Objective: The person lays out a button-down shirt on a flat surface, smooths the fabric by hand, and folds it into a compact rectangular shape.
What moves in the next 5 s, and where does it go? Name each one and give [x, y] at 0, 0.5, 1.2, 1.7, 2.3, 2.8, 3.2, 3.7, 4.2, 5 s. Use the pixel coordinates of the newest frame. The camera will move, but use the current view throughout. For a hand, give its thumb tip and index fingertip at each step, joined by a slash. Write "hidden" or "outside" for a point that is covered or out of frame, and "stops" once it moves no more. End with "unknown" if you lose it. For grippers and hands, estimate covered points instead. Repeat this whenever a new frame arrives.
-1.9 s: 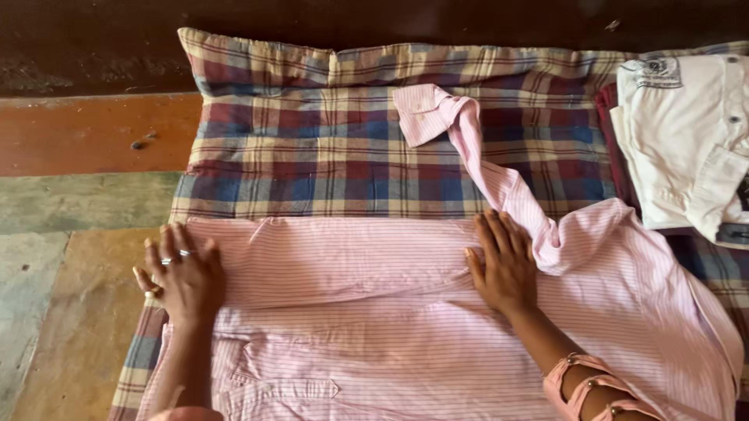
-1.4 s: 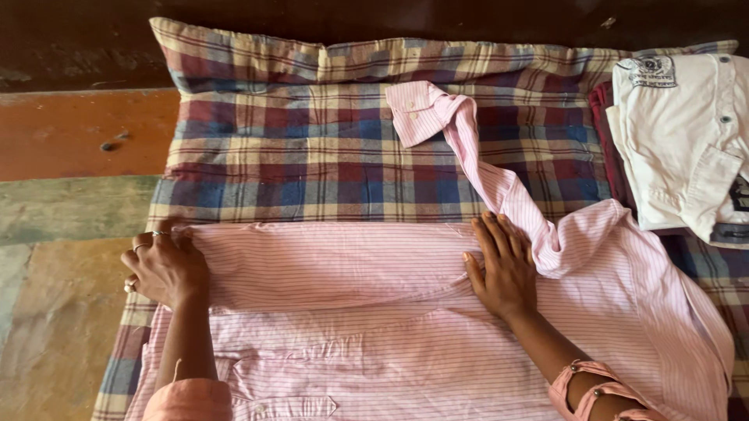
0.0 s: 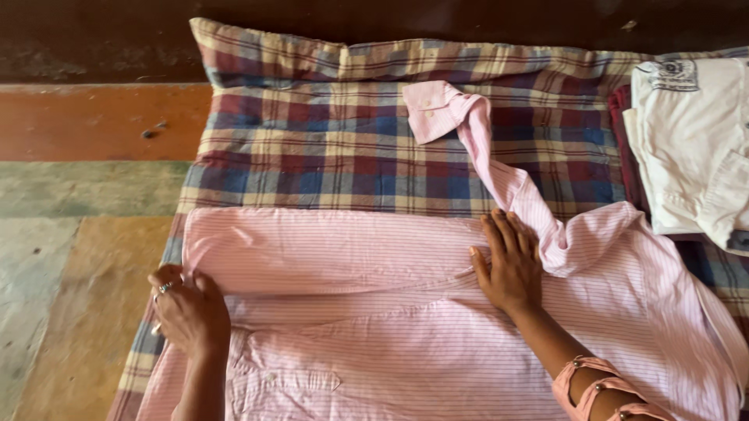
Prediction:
pink striped button-down shirt: [447, 323] [447, 323] [447, 323] [447, 323] [420, 316] [412, 316] [413, 315] [405, 319] [412, 314] [412, 314]
left hand: [200, 280]/[178, 277] [361, 276]/[371, 243] [389, 277]/[395, 241] [320, 269]/[308, 236] [437, 257]/[427, 221] [437, 258]/[427, 222] [437, 260]/[427, 223] [437, 260]/[428, 222] [437, 261]/[427, 225] [436, 191]/[434, 162]
right hand: [472, 248]/[487, 217] [471, 249]/[485, 217] [471, 250]/[485, 218] [468, 250]/[484, 218] [560, 254]/[558, 223] [630, 264]/[631, 247] [660, 268]/[644, 258] [604, 254]/[604, 225] [589, 252]/[593, 224] [583, 261]/[590, 231]

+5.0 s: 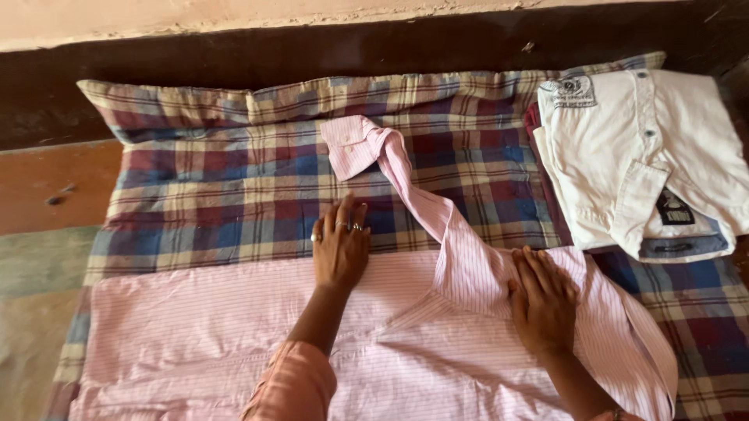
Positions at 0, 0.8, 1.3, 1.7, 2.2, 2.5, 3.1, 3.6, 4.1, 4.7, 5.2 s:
pink striped button-down shirt: [363, 351] [371, 348] [375, 357] [384, 354] [375, 353] [376, 358] [380, 361] [369, 360] [358, 365] stops
left hand: [369, 228]/[364, 198] [280, 200]/[272, 189] [238, 281]/[235, 267] [187, 280]/[198, 271] [149, 381]/[169, 350] [188, 336]/[152, 310] [186, 319]/[164, 319] [154, 321]/[126, 297] [139, 320]/[137, 295] [279, 304]/[258, 267] [298, 315]/[274, 273]
right hand: [516, 284]/[520, 252] [522, 282]/[527, 255] [446, 274]/[467, 245] [452, 283]/[463, 264] [505, 323]/[488, 318] [465, 289]/[457, 270] [457, 281]/[464, 274] [442, 284]/[451, 270] [442, 350]/[444, 341] [397, 323]/[401, 288] [452, 294]/[465, 258]

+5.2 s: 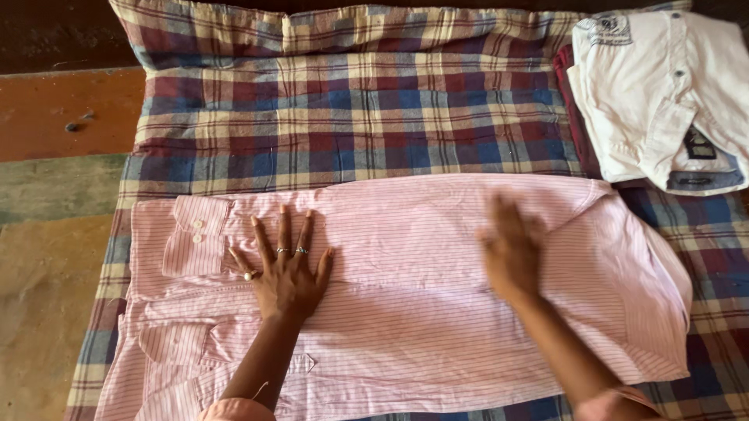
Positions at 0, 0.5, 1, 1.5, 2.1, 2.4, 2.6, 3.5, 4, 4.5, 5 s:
pink striped button-down shirt: [392, 292] [398, 298] [394, 296] [384, 297] [388, 299] [409, 303] [414, 304] [412, 307] [426, 313] [418, 307] [423, 301]
left hand: [333, 251]/[310, 210] [216, 252]/[176, 231] [181, 238]/[159, 236] [172, 244]/[150, 225] [207, 252]/[181, 224] [299, 266]/[285, 227] [394, 252]/[378, 210] [486, 292]/[492, 241] [504, 279]/[496, 235] [492, 279]/[484, 237] [490, 278]/[483, 236]
right hand: [478, 234]/[490, 201] [449, 247]/[456, 213] [423, 280]/[428, 236] [462, 288]/[470, 268] [458, 295]/[464, 284] [462, 297]/[467, 287] [463, 297]/[467, 290] [574, 191]/[579, 198] [491, 241]/[501, 201] [587, 224]/[590, 198] [609, 216]/[602, 204]

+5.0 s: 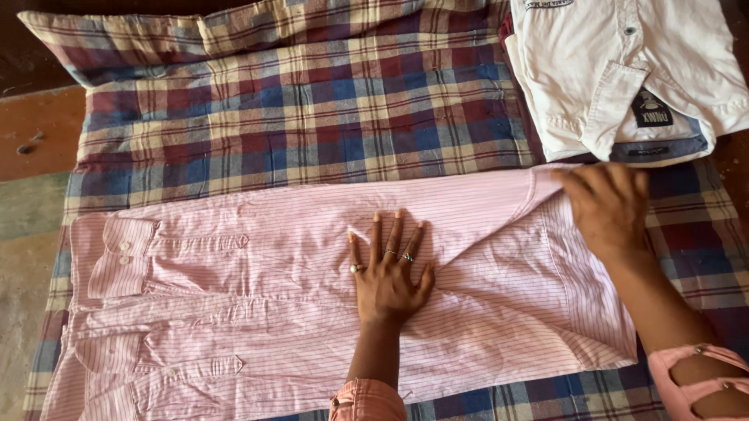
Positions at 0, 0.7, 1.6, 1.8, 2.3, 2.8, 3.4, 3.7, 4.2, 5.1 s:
left hand: [433, 263]/[423, 220] [431, 263]/[421, 220] [429, 265]/[419, 222] [425, 264]/[414, 228] [429, 289]/[423, 248] [427, 280]/[417, 239] [225, 260]/[200, 232] [265, 261]/[254, 226] [253, 270]/[242, 230] [162, 244]/[129, 224]
right hand: [567, 188]/[558, 176] [525, 167]/[539, 165] [518, 210]/[533, 176] [484, 247]/[498, 206] [543, 257]/[572, 220] [417, 274]/[419, 237] [416, 274]/[415, 239] [413, 275]/[412, 240] [344, 251]/[340, 218] [335, 253]/[332, 217]

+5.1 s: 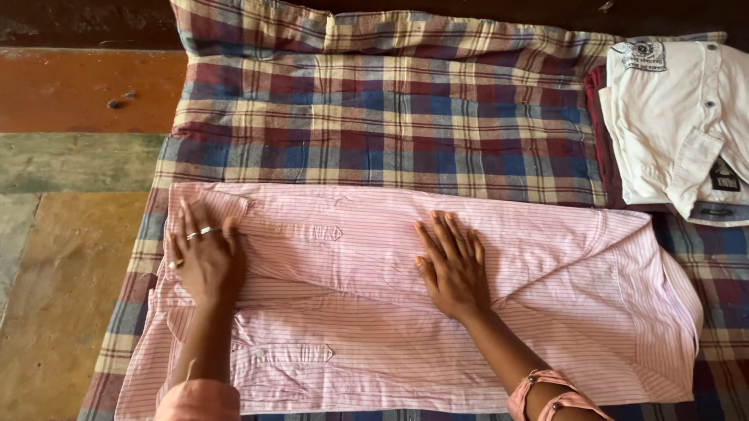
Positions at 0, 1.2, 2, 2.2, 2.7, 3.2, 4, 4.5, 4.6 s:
left hand: [241, 218]/[213, 192] [195, 230]/[180, 225] [186, 221]/[165, 207] [257, 230]/[240, 199] [280, 229]/[261, 197] [287, 226]/[281, 190] [347, 247]/[346, 212] [246, 302]/[236, 263] [216, 308]/[198, 283]
right hand: [418, 259]/[421, 224] [409, 268]/[417, 227] [403, 276]/[408, 234] [403, 276]/[408, 234] [462, 249]/[479, 216] [426, 255]/[438, 218] [423, 255]/[437, 218] [404, 266]/[410, 231] [387, 278]/[389, 245]

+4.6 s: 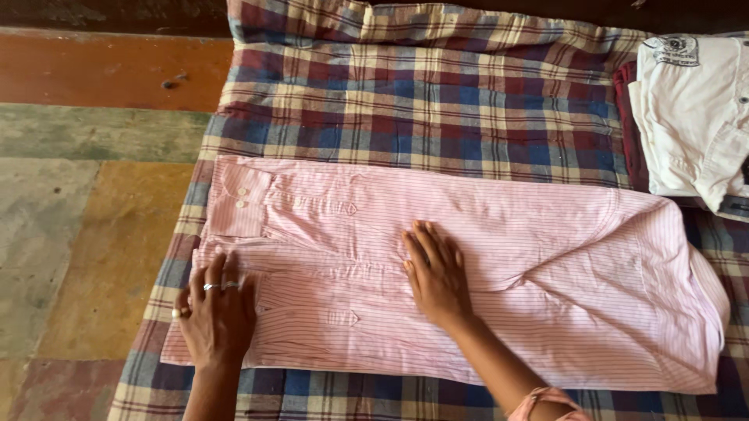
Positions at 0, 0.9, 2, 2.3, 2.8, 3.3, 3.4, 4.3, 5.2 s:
pink striped button-down shirt: [447, 278] [447, 278] [447, 278] [447, 278] [448, 275] [452, 275] [452, 275] [457, 277] [520, 285]
left hand: [257, 280]/[243, 257] [252, 285]/[228, 254] [270, 284]/[252, 247] [320, 254]/[313, 224] [293, 246]/[311, 231] [246, 235]/[193, 226] [243, 235]/[197, 227] [254, 228]/[226, 217] [519, 258]/[496, 222]
right hand: [411, 262]/[414, 231] [392, 283]/[387, 252] [360, 281]/[359, 240] [364, 285]/[370, 242] [377, 275]/[377, 250] [368, 282]/[371, 248] [368, 282]/[370, 248] [363, 289]/[369, 246] [532, 222]/[492, 222]

